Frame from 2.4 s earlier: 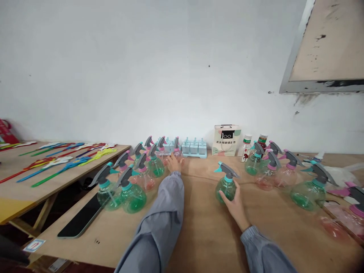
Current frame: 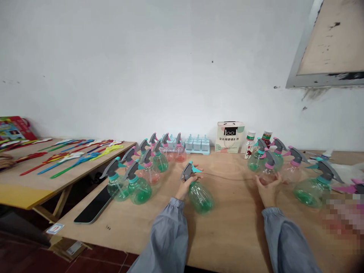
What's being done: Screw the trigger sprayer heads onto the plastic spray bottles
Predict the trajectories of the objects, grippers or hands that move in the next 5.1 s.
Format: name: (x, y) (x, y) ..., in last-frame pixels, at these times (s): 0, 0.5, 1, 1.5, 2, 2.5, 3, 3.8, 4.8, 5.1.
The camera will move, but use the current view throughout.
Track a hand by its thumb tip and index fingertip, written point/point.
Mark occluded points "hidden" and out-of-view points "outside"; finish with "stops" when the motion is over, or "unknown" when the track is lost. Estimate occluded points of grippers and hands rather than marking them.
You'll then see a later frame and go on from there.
green spray bottle with teal collar: (199, 193) (202, 194) (198, 199) (199, 199) (201, 199) (194, 192) (176, 175) (174, 159) stops
pink spray bottle: (268, 174) (234, 179) (230, 178) (229, 179) (229, 179) (230, 179) (230, 178) (228, 180) (201, 187) (201, 187)
left hand: (197, 176)/(197, 166) (194, 175)/(196, 169) (192, 178)/(194, 175) (192, 178)/(195, 175) (194, 178)/(198, 173) (193, 173)/(194, 169) (182, 164)/(176, 159) (180, 161)/(170, 155) (208, 176)/(199, 162) (209, 180)/(200, 163)
right hand: (254, 175)/(276, 171) (224, 183)/(239, 173) (221, 184)/(235, 174) (221, 185)/(235, 174) (221, 185)/(234, 174) (221, 185)/(234, 174) (221, 185)/(234, 174) (220, 186)/(233, 174) (244, 165)/(254, 160) (251, 154)/(267, 152)

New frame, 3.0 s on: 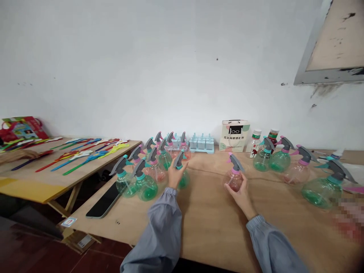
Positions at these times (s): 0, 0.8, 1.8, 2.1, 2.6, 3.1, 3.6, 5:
green spray bottle with teal collar: (182, 174) (179, 157) stops
pink spray bottle: (235, 177) (233, 179) (207, 186) (207, 186) (202, 187) (202, 194) (208, 201) (209, 203)
green spray bottle with teal collar: (263, 158) (263, 158) (263, 158) (263, 157) (244, 176) (237, 180) stops
left hand: (187, 163)/(181, 158) (185, 160)/(174, 154) (214, 175)/(204, 161) (214, 179)/(205, 162) (210, 179)/(206, 165) (197, 171)/(200, 167) (206, 180)/(209, 172) (208, 183)/(209, 180)
right hand: (226, 184)/(239, 173) (225, 184)/(238, 173) (250, 164)/(260, 160) (257, 153)/(273, 151) (240, 178)/(252, 169) (234, 183)/(243, 172) stops

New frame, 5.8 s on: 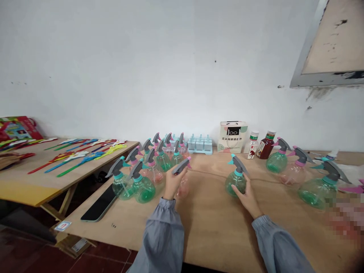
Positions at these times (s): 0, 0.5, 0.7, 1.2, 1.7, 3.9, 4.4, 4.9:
pink spray bottle: (181, 181) (171, 176) (169, 175) (171, 170) (171, 170) (173, 172) stops
green spray bottle with teal collar: (236, 180) (236, 181) (236, 182) (235, 181) (233, 182) (197, 200) (202, 204) (201, 210)
pink spray bottle: (348, 217) (348, 217) (348, 217) (348, 217) (348, 217) (242, 184) stops
left hand: (187, 168)/(185, 170) (178, 170)/(171, 167) (175, 172)/(167, 170) (177, 169)/(167, 166) (177, 174)/(166, 166) (202, 185)/(202, 172) (197, 182)/(199, 171) (199, 181)/(199, 181)

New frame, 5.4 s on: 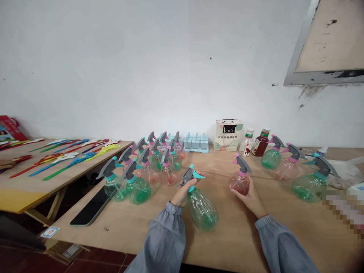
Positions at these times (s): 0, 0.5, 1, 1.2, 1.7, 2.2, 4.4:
green spray bottle with teal collar: (201, 206) (200, 207) (193, 204) (164, 197) (155, 192) (158, 188) (158, 188)
pink spray bottle: (240, 180) (241, 180) (240, 181) (240, 181) (240, 181) (237, 183) (207, 193)
green spray bottle with teal collar: (311, 185) (311, 185) (311, 185) (311, 185) (311, 185) (311, 185) (243, 181)
left hand: (197, 178)/(198, 176) (196, 179)/(196, 180) (194, 180)/(194, 175) (170, 179)/(168, 180) (148, 177)/(145, 174) (165, 188)/(148, 185) (201, 173)/(199, 168)
right hand: (233, 190)/(244, 172) (233, 189)/(244, 172) (233, 189)/(244, 172) (233, 189)/(244, 173) (233, 189)/(244, 172) (229, 190)/(240, 175) (241, 184)/(249, 174)

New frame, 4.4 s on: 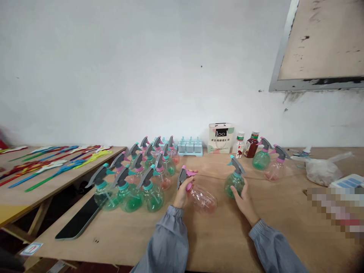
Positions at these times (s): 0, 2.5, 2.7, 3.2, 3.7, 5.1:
pink spray bottle: (200, 196) hidden (189, 180) (186, 154) stops
green spray bottle with teal collar: (235, 183) (234, 184) (233, 184) (233, 185) (230, 184) (196, 193)
right hand: (233, 185)/(241, 176) (231, 187)/(238, 178) (231, 188)/(238, 177) (230, 188)/(237, 178) (227, 190)/(235, 178) (263, 171)/(288, 172)

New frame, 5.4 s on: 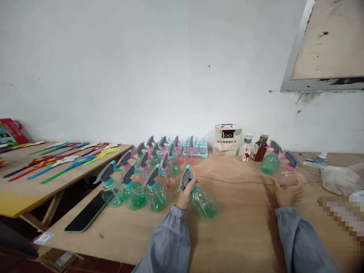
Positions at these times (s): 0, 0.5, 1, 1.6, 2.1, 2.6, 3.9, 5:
green spray bottle with teal collar: (202, 199) (201, 202) (200, 204) (201, 206) (193, 185) (189, 176) (190, 164) (190, 164)
pink spray bottle: (287, 174) (264, 180) (240, 183) (236, 183) (236, 185) (237, 186) (206, 189) (205, 212)
green spray bottle with pink collar: (271, 162) (271, 162) (271, 162) (271, 162) (271, 162) (271, 162) (270, 161) (237, 186)
left hand: (195, 178)/(196, 180) (194, 180)/(195, 180) (197, 183)/(199, 178) (195, 183)/(197, 182) (199, 172)/(196, 164) (195, 173)/(187, 168) (213, 184)/(207, 173) (205, 183)/(210, 178)
right hand: (272, 175)/(296, 180) (252, 184)/(272, 181) (231, 190)/(247, 181) (228, 191)/(243, 181) (227, 192)/(243, 182) (227, 192)/(242, 180) (261, 164)/(276, 165) (230, 192)/(244, 184)

